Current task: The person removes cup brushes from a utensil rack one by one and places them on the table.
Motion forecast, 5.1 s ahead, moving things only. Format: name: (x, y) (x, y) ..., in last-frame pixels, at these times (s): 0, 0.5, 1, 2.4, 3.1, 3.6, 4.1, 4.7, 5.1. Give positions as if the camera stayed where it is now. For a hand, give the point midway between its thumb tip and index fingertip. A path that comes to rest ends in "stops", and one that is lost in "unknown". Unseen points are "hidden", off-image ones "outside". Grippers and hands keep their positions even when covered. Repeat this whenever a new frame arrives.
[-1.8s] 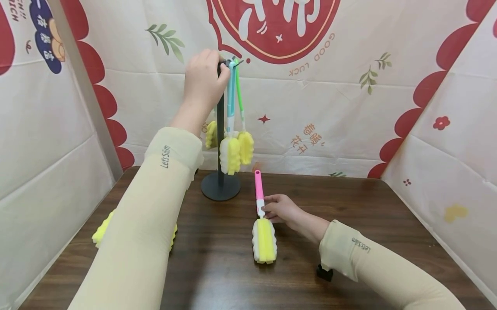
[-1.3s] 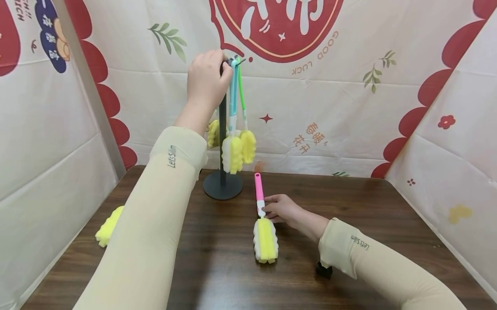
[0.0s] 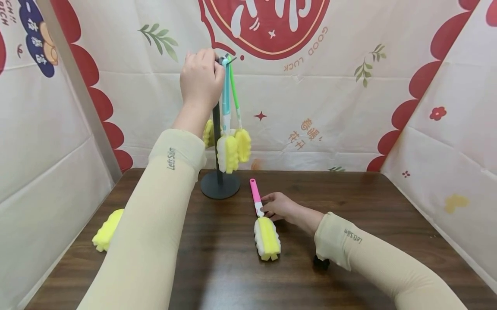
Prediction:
right hand: (268, 205) (269, 205) (269, 204) (249, 152) (241, 133) (237, 135) (231, 137) (230, 140) (233, 143)

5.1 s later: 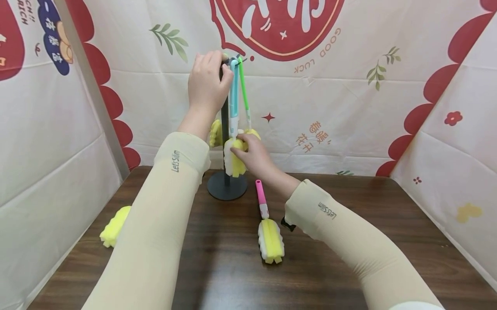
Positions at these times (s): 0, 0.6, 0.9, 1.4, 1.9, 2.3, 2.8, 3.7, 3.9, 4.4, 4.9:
blue-handled sponge cup brush: (234, 123) (237, 122) (240, 123) (246, 129) (255, 141) (266, 148) (282, 162) (291, 182) (291, 187) (294, 197) (292, 208)
right hand: (241, 144) (244, 144) (247, 144) (251, 151) (260, 164) (271, 168) (290, 181) (298, 195) (299, 199) (302, 205) (299, 214)

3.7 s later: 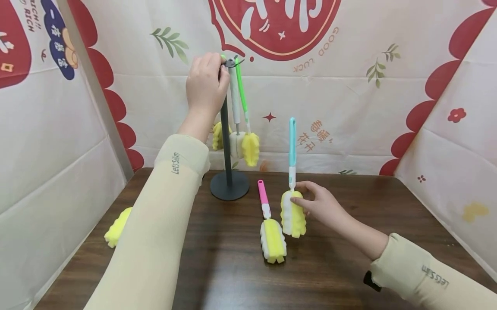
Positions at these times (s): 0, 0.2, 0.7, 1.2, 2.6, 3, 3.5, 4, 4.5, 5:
blue-handled sponge cup brush: (293, 180) (292, 185) (296, 195) (293, 206) (293, 217) stops
right hand: (300, 193) (301, 197) (304, 203) (301, 212) (301, 220) (299, 222) stops

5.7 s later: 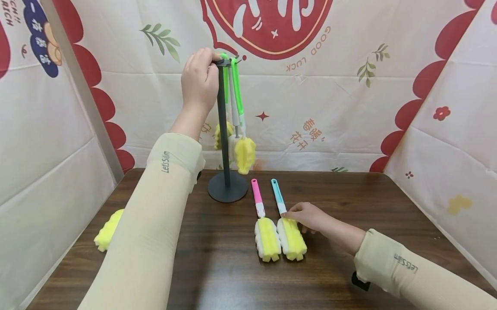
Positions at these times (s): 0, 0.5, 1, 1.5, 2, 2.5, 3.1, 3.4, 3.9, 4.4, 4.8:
green-handled yellow sponge cup brush: (242, 120) (242, 120) (242, 120) (242, 120) (242, 120) (242, 120) (245, 119) (245, 119) (247, 121) (254, 117) (259, 117)
right hand: (293, 216) (292, 201) (280, 179) (270, 164) (262, 154) (255, 146) (251, 146) (253, 146) (257, 145) (261, 143) (263, 144)

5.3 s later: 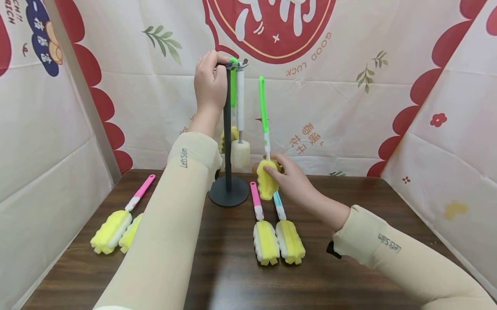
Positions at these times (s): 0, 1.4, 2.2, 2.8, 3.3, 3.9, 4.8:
green-handled yellow sponge cup brush: (267, 142) (294, 167) (303, 182) (309, 186) (307, 194) (310, 198) (314, 199)
right hand: (272, 165) (300, 188) (310, 200) (314, 202) (314, 208) (316, 211) (320, 212)

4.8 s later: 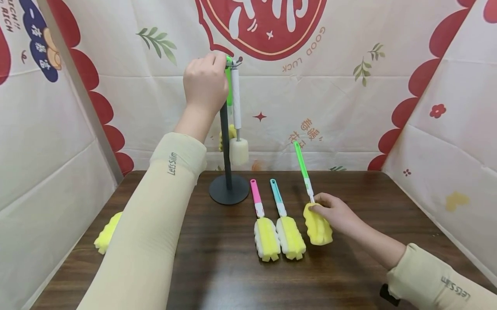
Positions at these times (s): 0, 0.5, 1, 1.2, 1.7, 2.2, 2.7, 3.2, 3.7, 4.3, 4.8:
green-handled yellow sponge cup brush: (311, 195) (310, 201) (307, 208) (308, 210) (306, 212) (309, 212) (308, 218) (306, 219) stops
right hand: (318, 207) (318, 212) (315, 217) (315, 217) (313, 219) (316, 219) (315, 224) (313, 225) (312, 224) (311, 223) (311, 219)

